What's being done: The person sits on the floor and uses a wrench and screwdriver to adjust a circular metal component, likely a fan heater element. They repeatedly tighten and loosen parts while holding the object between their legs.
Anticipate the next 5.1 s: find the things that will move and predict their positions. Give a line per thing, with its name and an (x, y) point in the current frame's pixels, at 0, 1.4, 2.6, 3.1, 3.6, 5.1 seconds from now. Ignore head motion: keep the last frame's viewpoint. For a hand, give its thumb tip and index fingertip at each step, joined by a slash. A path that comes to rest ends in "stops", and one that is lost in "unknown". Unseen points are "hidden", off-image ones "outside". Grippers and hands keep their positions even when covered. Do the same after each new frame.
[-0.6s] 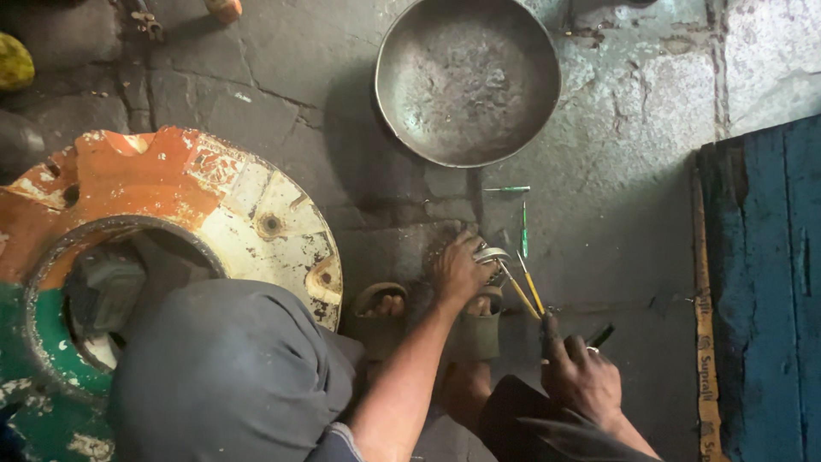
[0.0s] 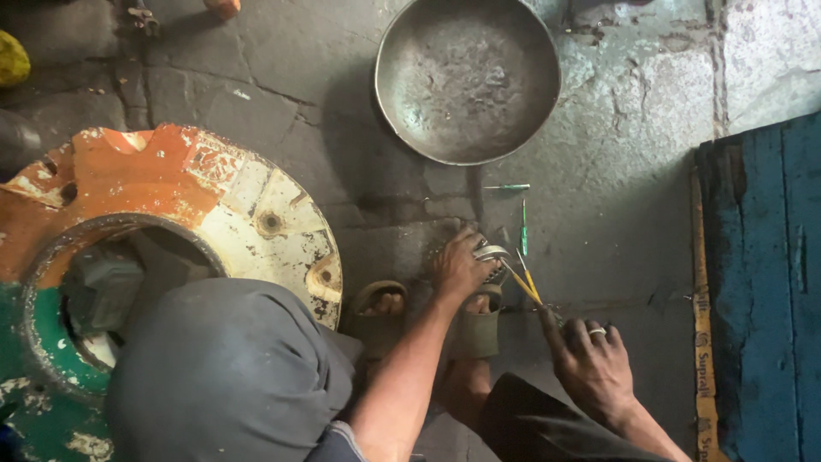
yellow-shafted screwdriver: (532, 298) (537, 290) (549, 293) (549, 290) (542, 291) (544, 305)
left hand: (500, 264)/(484, 246) (499, 265)/(484, 246) (505, 260)/(486, 230) (501, 260)/(481, 227) (499, 264)/(483, 243) (500, 276)/(484, 248)
right hand: (566, 349)/(545, 309) (559, 333)/(554, 289) (581, 314)/(580, 289) (585, 320)/(575, 283) (577, 326)/(566, 285) (569, 343)/(555, 299)

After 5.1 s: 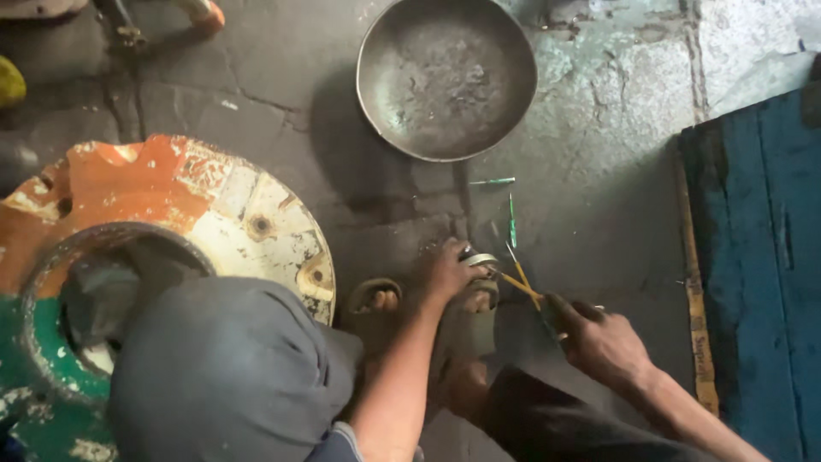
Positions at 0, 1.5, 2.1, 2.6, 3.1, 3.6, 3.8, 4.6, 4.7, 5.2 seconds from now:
yellow-shafted screwdriver: (532, 294) (523, 274) (527, 275) (530, 278) (530, 278) (530, 276) (526, 275) stops
small silver wrench: hidden (463, 213) (462, 215) (462, 216) (461, 216) (460, 218) (459, 218) (456, 221) (451, 226) (458, 222)
left hand: (491, 269)/(474, 243) (470, 219)/(474, 217) (468, 218)/(470, 224) (469, 217)/(477, 224) (471, 213)/(479, 221) (468, 214)/(476, 220) (466, 216)/(476, 224) (461, 222)/(469, 228) (464, 225)/(469, 229) (463, 218)/(459, 216)
right hand: (558, 330)/(542, 287) (559, 311)/(532, 273) (548, 291)/(538, 288) (551, 295)/(544, 298) (557, 294)/(547, 293) (558, 297)/(556, 284) (570, 304)/(561, 276) (555, 279)/(551, 274) (550, 278)/(550, 274) (541, 276)/(541, 275)

